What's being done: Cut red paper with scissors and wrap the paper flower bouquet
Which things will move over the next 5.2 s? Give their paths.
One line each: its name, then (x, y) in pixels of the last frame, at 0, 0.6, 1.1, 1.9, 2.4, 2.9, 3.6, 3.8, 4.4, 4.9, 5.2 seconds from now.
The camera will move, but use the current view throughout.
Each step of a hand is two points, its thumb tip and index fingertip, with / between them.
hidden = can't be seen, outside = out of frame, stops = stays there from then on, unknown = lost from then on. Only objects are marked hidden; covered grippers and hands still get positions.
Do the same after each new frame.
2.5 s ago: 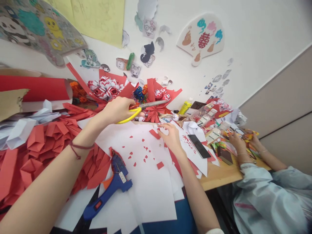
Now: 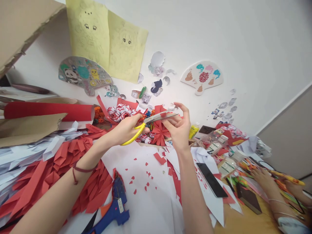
yellow and red handled scissors: (146, 122) (147, 121) (150, 122) (142, 110) (138, 106) (133, 107) (136, 118) stops
small red paper piece: (164, 115) (164, 112) (164, 111) (154, 122) (149, 118) (154, 116) (161, 114) stops
left hand: (151, 129)/(140, 126) (152, 127)/(141, 127) (155, 129)/(145, 129) (154, 117)/(147, 122) (155, 121)/(146, 119) (143, 121)/(134, 113) (138, 126)/(130, 123) (141, 127)/(130, 124) (139, 125)/(132, 124) (138, 124)/(133, 123) (137, 124)/(133, 123)
right hand: (164, 119)/(175, 104) (163, 116)/(176, 106) (163, 116)/(173, 110) (155, 120)/(161, 109) (150, 124)/(147, 117) (156, 118)/(156, 119) (163, 117)/(162, 116) stops

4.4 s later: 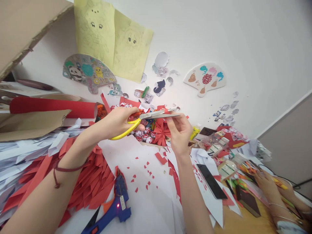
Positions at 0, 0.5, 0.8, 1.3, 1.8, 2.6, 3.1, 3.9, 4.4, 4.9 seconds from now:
yellow and red handled scissors: (141, 118) (142, 117) (142, 117) (143, 117) (145, 117) (147, 118) (151, 119) (158, 121) (144, 116) (147, 112)
small red paper piece: (167, 112) (167, 112) (167, 112) (167, 112) (169, 111) (171, 111) (174, 110) (176, 113) stops
left hand: (144, 124)/(137, 122) (142, 123)/(137, 122) (141, 123)/(137, 122) (141, 123)/(138, 122) (142, 124)/(138, 123) (149, 126)/(141, 123) (156, 127)/(143, 125) (164, 129)/(150, 132) (149, 121)/(138, 116) (154, 119)/(143, 113)
right hand: (169, 117)/(168, 115) (169, 117)/(168, 115) (169, 117)/(168, 115) (169, 118)/(168, 115) (170, 116)/(169, 116) (172, 116)/(170, 117) (174, 117)/(173, 118) (176, 117)/(175, 118) (180, 114)/(178, 114) (176, 114)/(175, 113)

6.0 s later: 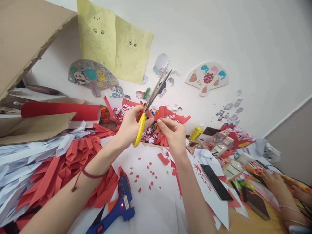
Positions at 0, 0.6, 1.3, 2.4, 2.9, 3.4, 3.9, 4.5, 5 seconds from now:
yellow and red handled scissors: (146, 109) (151, 118) (156, 123) (156, 123) (159, 124) (161, 125) (152, 112) (152, 119) (154, 121)
small red paper piece: (157, 117) (179, 111) (178, 111) (176, 112) (179, 114) (178, 112) (171, 115) (179, 113) (177, 114)
left hand: (159, 118)/(150, 117) (157, 131)/(148, 122) (163, 128)/(152, 128) (162, 128)/(150, 128) (164, 131)/(152, 131) (167, 132)/(156, 134) (164, 119)/(157, 125) (161, 129)/(147, 122) (159, 129)/(147, 124)
right hand: (158, 121)/(157, 120) (180, 114)/(180, 113) (177, 116)/(178, 115) (179, 114)/(179, 111) (182, 115)/(180, 113) (180, 116)/(179, 115) (173, 116)/(173, 116) (180, 116)/(181, 113) (178, 118)/(178, 116)

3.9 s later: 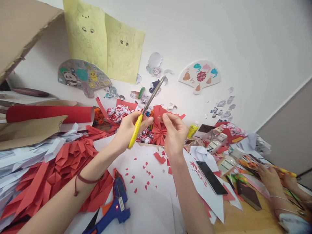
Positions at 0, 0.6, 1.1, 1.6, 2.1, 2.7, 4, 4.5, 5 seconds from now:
yellow and red handled scissors: (144, 112) (144, 119) (146, 121) (146, 121) (149, 121) (153, 125) (134, 104) (137, 109) (137, 109)
small red paper piece: (163, 114) (171, 112) (168, 113) (168, 112) (168, 112) (169, 115) (149, 115) (157, 118) (159, 118)
left hand: (156, 118)/(149, 124) (154, 128)/(139, 122) (152, 128)/(140, 124) (152, 128)/(141, 126) (155, 128)/(142, 128) (161, 130)/(146, 133) (138, 105)/(148, 123) (157, 121)/(149, 120) (157, 121)/(147, 121)
right hand: (165, 115)/(165, 115) (172, 115)/(172, 112) (169, 116)/(169, 114) (167, 115)/(168, 113) (169, 115)/(168, 114) (170, 117)/(170, 115) (168, 113)/(165, 114) (159, 118)/(160, 117) (162, 117)/(160, 116)

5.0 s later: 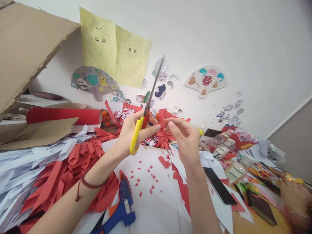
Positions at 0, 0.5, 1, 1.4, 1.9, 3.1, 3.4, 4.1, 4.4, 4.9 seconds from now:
yellow and red handled scissors: (145, 114) (144, 112) (150, 124) (152, 126) (153, 125) (159, 127) (161, 129) (163, 132) (159, 128) (148, 130)
small red paper piece: (166, 123) (163, 124) (178, 115) (175, 115) (175, 116) (179, 113) (180, 114) (177, 116) (173, 117) (178, 121)
left hand: (164, 126)/(154, 126) (161, 121)/(153, 123) (159, 133)/(145, 129) (159, 133)/(146, 130) (160, 133)/(145, 130) (167, 135)/(152, 135) (168, 136)/(153, 138) (170, 139)/(156, 145) (167, 130)/(160, 145) (152, 135)/(142, 131)
right hand: (169, 122)/(167, 121) (167, 126)/(166, 126) (179, 120)/(180, 117) (177, 121)/(177, 118) (177, 121)/(178, 118) (180, 121)/(179, 118) (179, 120)/(180, 117) (177, 121)/(178, 120) (174, 120)/(174, 118) (180, 124)/(180, 123)

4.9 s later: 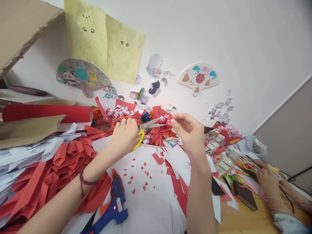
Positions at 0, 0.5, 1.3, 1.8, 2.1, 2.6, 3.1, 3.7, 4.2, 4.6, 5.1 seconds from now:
yellow and red handled scissors: (141, 127) (140, 117) (145, 116) (142, 117) (142, 119) (141, 116) (136, 113) (133, 109) (130, 106) (128, 105) (131, 106)
small red paper piece: (171, 118) (164, 135) (157, 132) (159, 124) (155, 126) (159, 123) (157, 124) (163, 129) (166, 156) (166, 161) (158, 175)
left hand: (145, 132)/(135, 128) (142, 121)/(135, 119) (159, 132)/(153, 138) (158, 126)/(150, 128) (156, 124)/(148, 123) (153, 121)/(147, 122) (146, 118)/(140, 121) (142, 117)/(136, 120) (140, 117)/(135, 119) (137, 116)/(132, 119) (138, 118)/(135, 121)
right hand: (172, 120)/(172, 119) (164, 134)/(164, 137) (165, 129)/(158, 134) (164, 126)/(161, 126) (156, 128)/(155, 129) (160, 125)/(159, 126) (159, 125)/(158, 127) (165, 130)/(163, 131) (167, 157)/(165, 158) (168, 162)/(166, 162) (159, 176)/(160, 178)

